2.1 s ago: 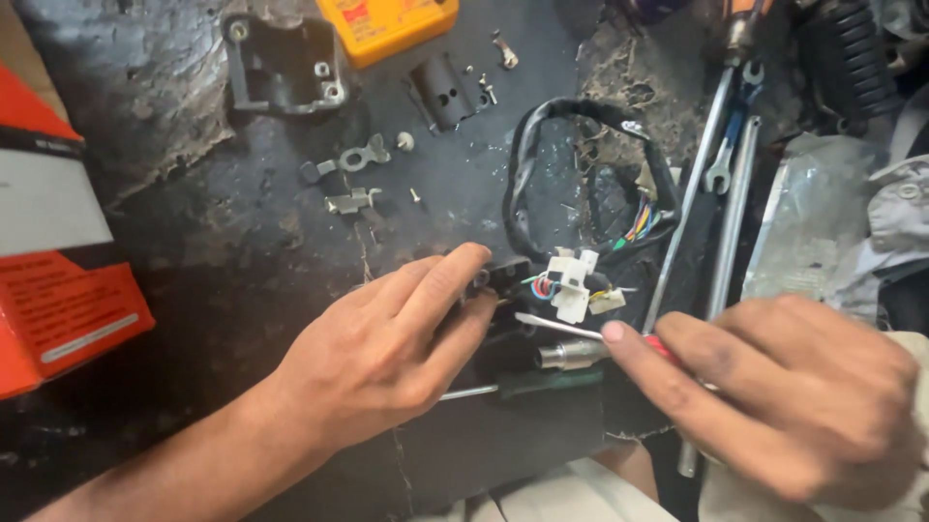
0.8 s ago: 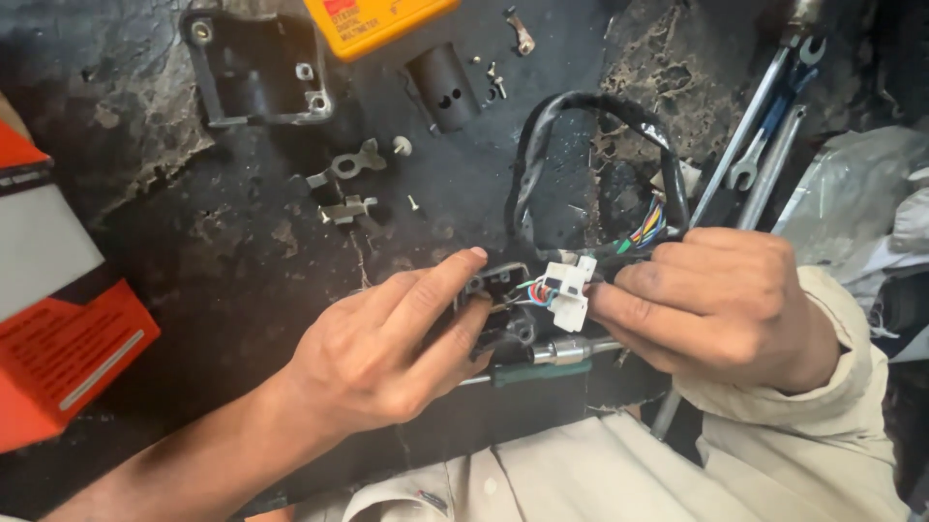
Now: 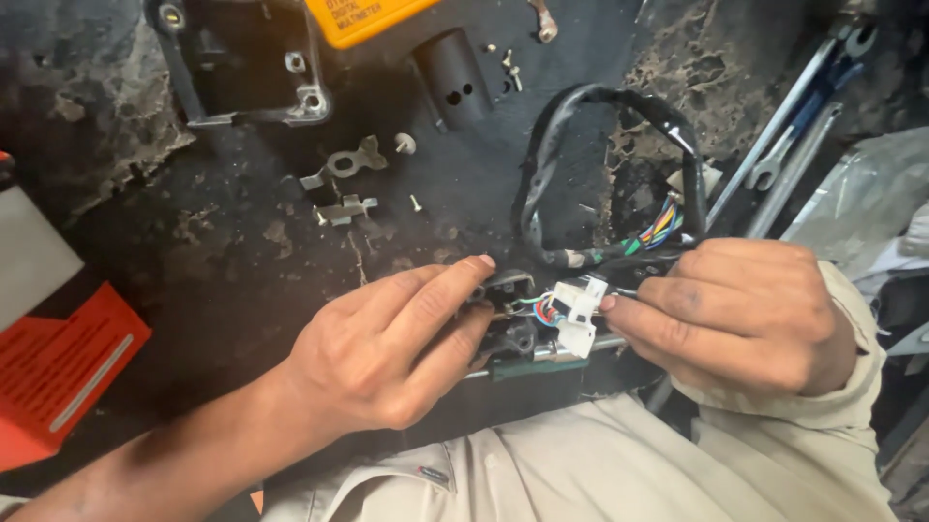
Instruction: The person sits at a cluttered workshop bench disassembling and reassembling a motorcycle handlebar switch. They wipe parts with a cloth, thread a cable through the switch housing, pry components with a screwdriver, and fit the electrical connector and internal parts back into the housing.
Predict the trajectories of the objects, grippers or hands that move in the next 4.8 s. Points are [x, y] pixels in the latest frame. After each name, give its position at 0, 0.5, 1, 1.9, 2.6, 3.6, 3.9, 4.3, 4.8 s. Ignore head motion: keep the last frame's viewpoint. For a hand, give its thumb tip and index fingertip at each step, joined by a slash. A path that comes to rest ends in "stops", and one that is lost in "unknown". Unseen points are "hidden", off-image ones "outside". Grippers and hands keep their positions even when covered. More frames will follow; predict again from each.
red-handled flat screwdriver: [525, 313] [526, 328] [522, 329] [520, 328] [559, 375] [508, 351] [755, 357] [528, 390] [519, 379]
black handlebar switch housing: [505, 313] [504, 329] [505, 334] [505, 337] [494, 339] [490, 343] [490, 336] [482, 341] [478, 333]
black wiring harness with white connector: [578, 299] [578, 299] [578, 299] [578, 299] [578, 299] [578, 299] [578, 299] [554, 307] [544, 297]
left hand: [459, 332]/[467, 304] [461, 352]/[465, 321] [459, 347]/[466, 321] [460, 359]/[465, 325] [450, 358]/[454, 335] [446, 357]/[451, 331] [440, 361]/[442, 333] [437, 354]/[444, 329] [436, 347]/[445, 328]
right hand: [622, 318]/[615, 297] [620, 338]/[605, 317] [617, 351]/[593, 330] [597, 340]/[603, 330] [604, 406]/[596, 381] [587, 389]/[554, 348] [668, 367]/[722, 332] [526, 387]/[498, 348] [526, 358]/[490, 332]

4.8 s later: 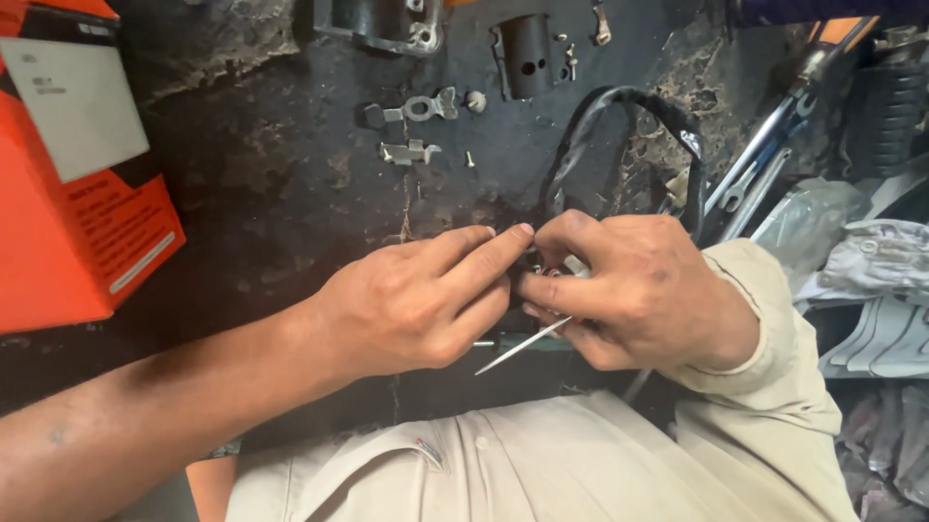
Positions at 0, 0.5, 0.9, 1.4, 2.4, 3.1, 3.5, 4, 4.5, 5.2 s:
red-handled flat screwdriver: [544, 332] [537, 331] [535, 335] [687, 367] [585, 350] [572, 352] [548, 334] [524, 310] [525, 321] [570, 284]
black wiring harness with white connector: [572, 264] [572, 272] [572, 274] [574, 285] [574, 285] [574, 285] [574, 285] [574, 285] [574, 285] [583, 278]
left hand: [474, 293]/[489, 274] [474, 301]/[480, 278] [474, 299]/[475, 284] [476, 300]/[483, 284] [475, 304]/[498, 277] [469, 310]/[489, 285] [461, 308]/[498, 278] [481, 297]/[498, 283] [492, 290]/[477, 293] [476, 295]/[503, 266]
right hand: [549, 316]/[527, 285] [554, 322]/[528, 297] [553, 316]/[529, 298] [669, 398]/[629, 344] [595, 362]/[567, 323] [584, 385]/[554, 332] [589, 379]/[543, 327] [576, 358]/[541, 312] [587, 396]/[548, 328] [604, 287]/[582, 250]

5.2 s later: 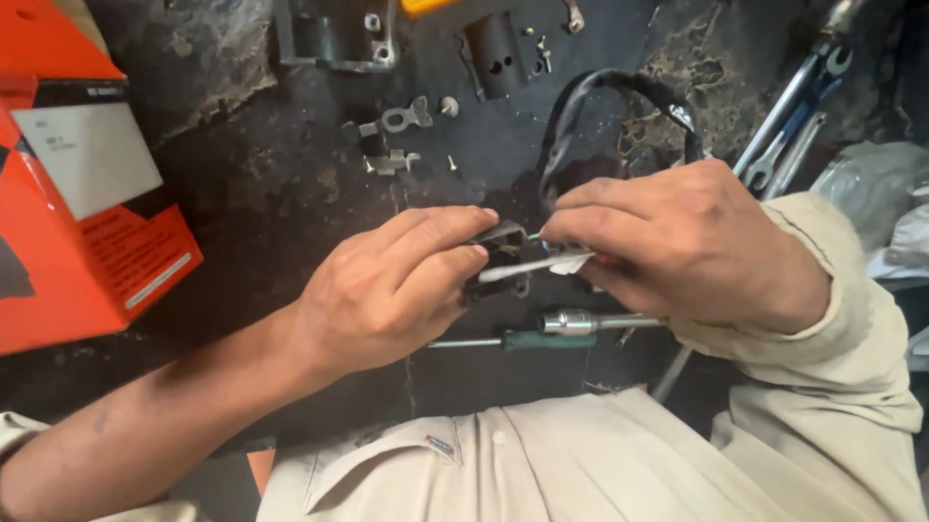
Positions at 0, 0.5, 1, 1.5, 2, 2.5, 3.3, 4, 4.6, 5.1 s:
red-handled flat screwdriver: [552, 262] [583, 270] [572, 278] [558, 290] [556, 293] [543, 304] [542, 316] [569, 262] [571, 254] [522, 248]
black handlebar switch housing: [499, 257] [503, 258] [507, 246] [510, 250] [504, 249] [499, 252] [497, 247] [504, 230] [502, 233] [500, 237]
black wiring harness with white connector: [568, 255] [563, 256] [561, 258] [551, 261] [545, 265] [532, 270] [545, 260] [557, 238] stops
left hand: [456, 279]/[473, 246] [461, 286]/[474, 257] [455, 274]/[484, 233] [462, 274]/[488, 239] [461, 269]/[474, 238] [458, 268]/[447, 264] [443, 285]/[448, 264] [460, 255]/[455, 250] [456, 255]/[451, 247] [458, 258]/[446, 250]
right hand: [592, 264]/[557, 225] [580, 273]/[559, 230] [603, 275]/[562, 226] [553, 294]/[551, 227] [557, 288]/[549, 238] [562, 272]/[545, 251] [538, 316]/[542, 251] [608, 289]/[593, 256] [604, 272]/[593, 245] [611, 277]/[590, 249]

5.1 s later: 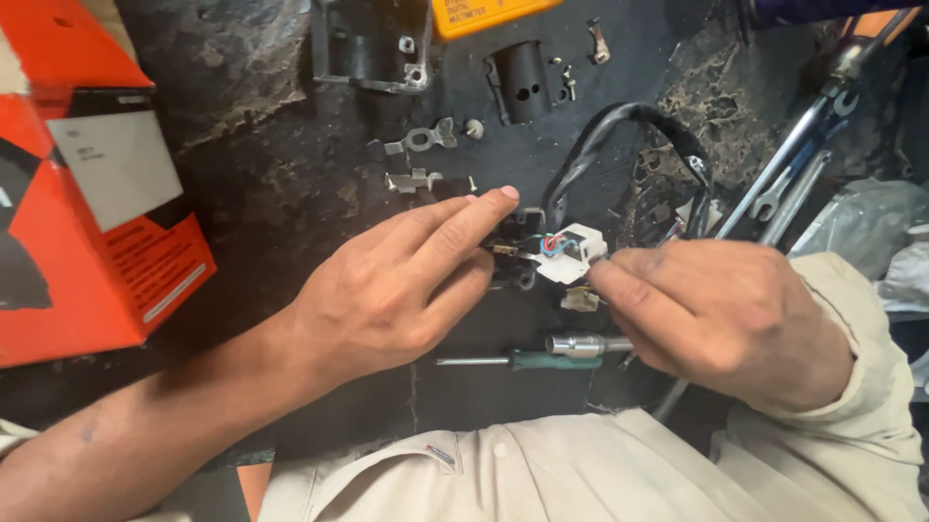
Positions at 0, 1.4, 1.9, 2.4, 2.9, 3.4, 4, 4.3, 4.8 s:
red-handled flat screwdriver: [534, 258] [531, 261] [588, 325] [557, 304] [523, 273] [549, 241] [598, 214] [618, 184] [625, 190]
black handlebar switch housing: [515, 248] [517, 255] [510, 253] [508, 256] [505, 256] [505, 302] [532, 293] [532, 283] [533, 272]
black wiring harness with white connector: [573, 251] [573, 251] [573, 251] [573, 251] [547, 300] [592, 266] [609, 252] [609, 237] [621, 242]
left hand: [471, 267]/[460, 259] [463, 281]/[491, 249] [456, 272]/[484, 241] [461, 283]/[481, 248] [468, 278]/[471, 253] [504, 345]/[473, 278] [504, 369]/[477, 293] [507, 361]/[483, 284] [485, 334]/[493, 268]
right hand: [622, 291]/[604, 263] [602, 292]/[588, 267] [584, 324]/[601, 285] [591, 305]/[608, 276] [571, 298]/[535, 255] [577, 312]/[544, 273] [601, 288]/[556, 254] [589, 271]/[563, 236] [585, 267]/[575, 243]

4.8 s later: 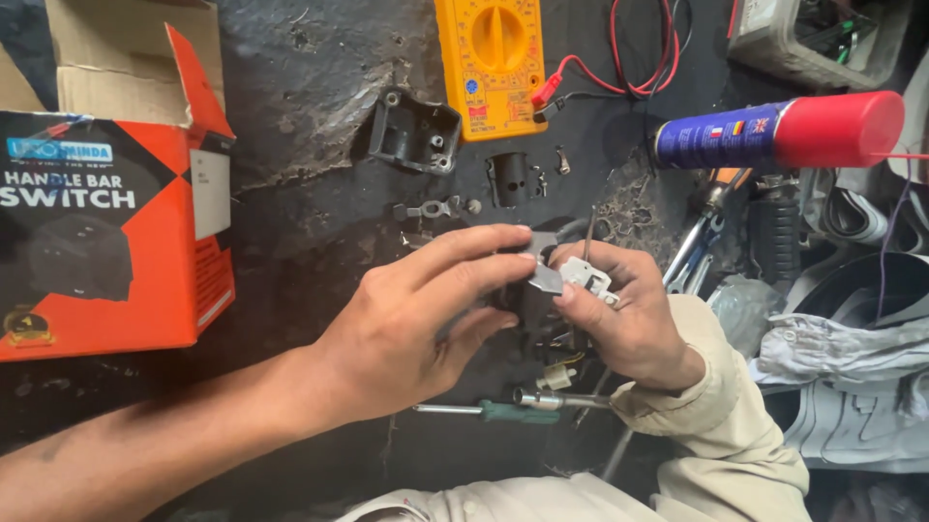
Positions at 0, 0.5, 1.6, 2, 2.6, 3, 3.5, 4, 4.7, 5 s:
red-handled flat screwdriver: [589, 239] [565, 225] [630, 339] [570, 354] [604, 367] [584, 395] [607, 396] [612, 395] [639, 367] [639, 369]
black handlebar switch housing: [531, 287] [521, 293] [479, 311] [489, 318] [484, 310] [493, 317] [498, 319] [494, 315] [447, 340] [456, 335]
black wiring harness with white connector: [586, 278] [570, 268] [555, 323] [551, 320] [567, 319] [547, 289] [558, 306] stops
left hand: [503, 322]/[523, 259] [496, 318]/[506, 259] [501, 319]/[495, 283] [513, 330]/[511, 288] [503, 338]/[504, 289] [501, 337]/[498, 307] [506, 333]/[502, 303] [510, 341]/[505, 301] [420, 384]/[464, 308] [432, 382]/[472, 288]
right hand: [563, 293]/[552, 280] [558, 291]/[539, 270] [578, 361]/[607, 338] [517, 330]/[532, 297] [525, 318]/[534, 290] [520, 318]/[527, 292] [529, 324]/[532, 297] [528, 325]/[535, 304] [543, 311]/[556, 289] [542, 312]/[554, 290]

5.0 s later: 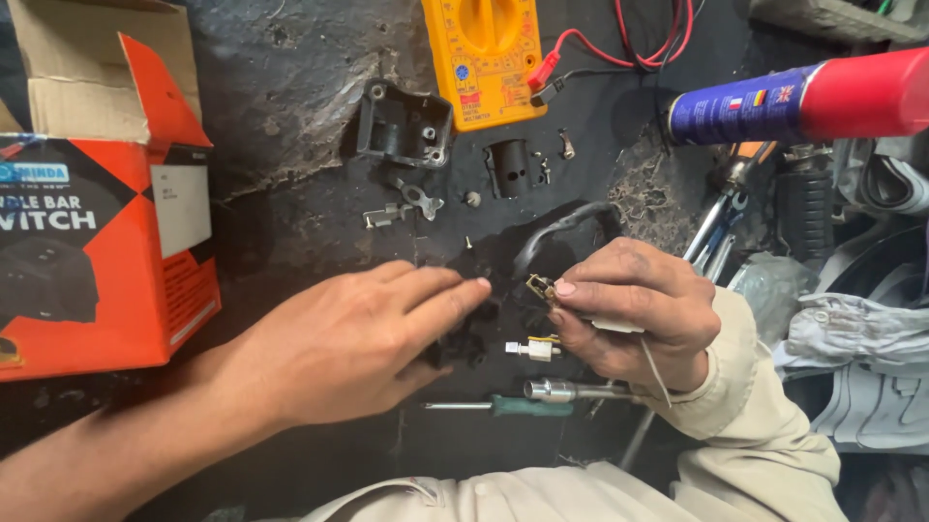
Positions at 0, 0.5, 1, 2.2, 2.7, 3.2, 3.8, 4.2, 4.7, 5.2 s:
red-handled flat screwdriver: [653, 365] [633, 403] [700, 317] [661, 335] [631, 345] [599, 325] [618, 326] [631, 317] [621, 301] [628, 310]
black handlebar switch housing: [462, 331] [469, 264] [481, 291] [486, 312] [495, 308] [494, 303] [503, 314] [504, 316] [503, 313] [498, 304]
black wiring harness with white connector: [563, 293] [552, 300] [565, 284] [538, 274] [540, 253] [538, 245] [534, 211] [532, 214] [520, 210] [524, 213]
left hand: [439, 379]/[477, 282] [433, 263]/[453, 239] [468, 351]/[461, 234] [473, 359]/[456, 280] [486, 362]/[456, 284] [486, 363]/[456, 281] [493, 364]/[466, 287] [488, 362]/[469, 287] [487, 368]/[470, 295] [480, 355]/[462, 291]
right hand: [550, 306]/[562, 284] [550, 316]/[557, 300] [575, 295]/[580, 270] [551, 320]/[552, 293] [538, 326]/[539, 304] [530, 317]/[532, 300] [528, 319]/[521, 300] [531, 320]/[528, 310] [540, 333]/[529, 317] [535, 334]/[528, 310]

